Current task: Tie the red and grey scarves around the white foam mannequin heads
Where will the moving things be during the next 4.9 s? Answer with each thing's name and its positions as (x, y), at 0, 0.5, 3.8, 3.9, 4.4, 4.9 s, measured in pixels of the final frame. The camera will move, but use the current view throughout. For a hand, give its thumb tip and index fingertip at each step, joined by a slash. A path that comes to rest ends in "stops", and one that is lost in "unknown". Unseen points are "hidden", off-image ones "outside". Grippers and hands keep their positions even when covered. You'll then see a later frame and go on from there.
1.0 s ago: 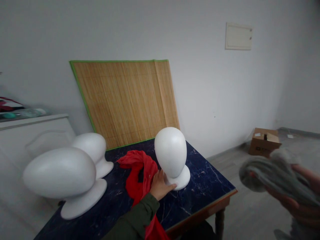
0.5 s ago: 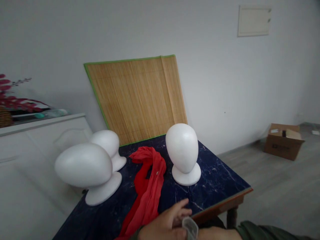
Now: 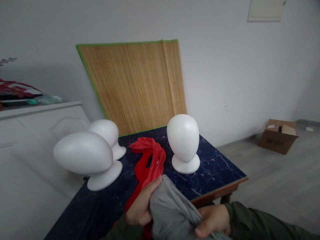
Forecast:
grey scarf: (173, 212) (178, 210) (186, 173) (190, 173) (182, 170) (187, 169)
left hand: (163, 176)/(170, 184) (170, 192)/(171, 196) (184, 185)/(194, 187) (185, 181)/(194, 180) (189, 181)/(195, 172) (173, 169)/(175, 161)
right hand: (197, 228)/(191, 239) (191, 211)/(190, 218) (206, 163)/(208, 162) (203, 162)/(201, 161) (182, 184)/(178, 174) (210, 161)/(209, 156)

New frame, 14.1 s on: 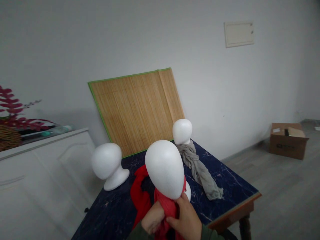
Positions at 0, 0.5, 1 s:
light red scarf: (167, 209) (171, 209) (185, 190)
white foam mannequin head: (166, 173) (168, 171) (183, 156)
left hand: (177, 199)/(180, 191) (173, 204)/(175, 203) (190, 199)/(192, 194)
right hand: (173, 220)/(169, 195) (186, 195)/(182, 189) (197, 180)/(195, 173)

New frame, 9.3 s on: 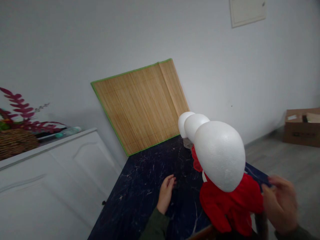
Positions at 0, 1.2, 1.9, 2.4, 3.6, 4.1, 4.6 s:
left hand: (175, 180)/(174, 177) (163, 181)/(164, 178) (163, 181)/(163, 179) (162, 180)/(164, 178) (163, 182)/(164, 179) stops

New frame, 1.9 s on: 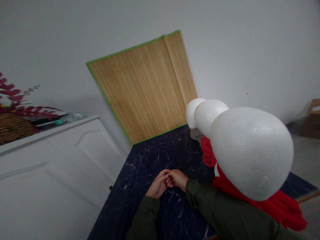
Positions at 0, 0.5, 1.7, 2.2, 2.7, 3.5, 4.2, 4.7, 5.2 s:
dark red scarf: (262, 205) (262, 205) (262, 205) (262, 205) (262, 205) (262, 205) (262, 205) (261, 225) (206, 220)
white foam mannequin head: (250, 155) (250, 155) (250, 155) (250, 155) (250, 155) (250, 155) (250, 155) (243, 160) (175, 154)
left hand: (169, 175)/(170, 172) (168, 174)/(170, 172) (169, 176)/(170, 173) (170, 176)/(170, 173) (170, 177)/(170, 174) (171, 177)/(170, 174) (172, 175)/(172, 171) (247, 210)/(226, 173) (183, 176)/(183, 168)

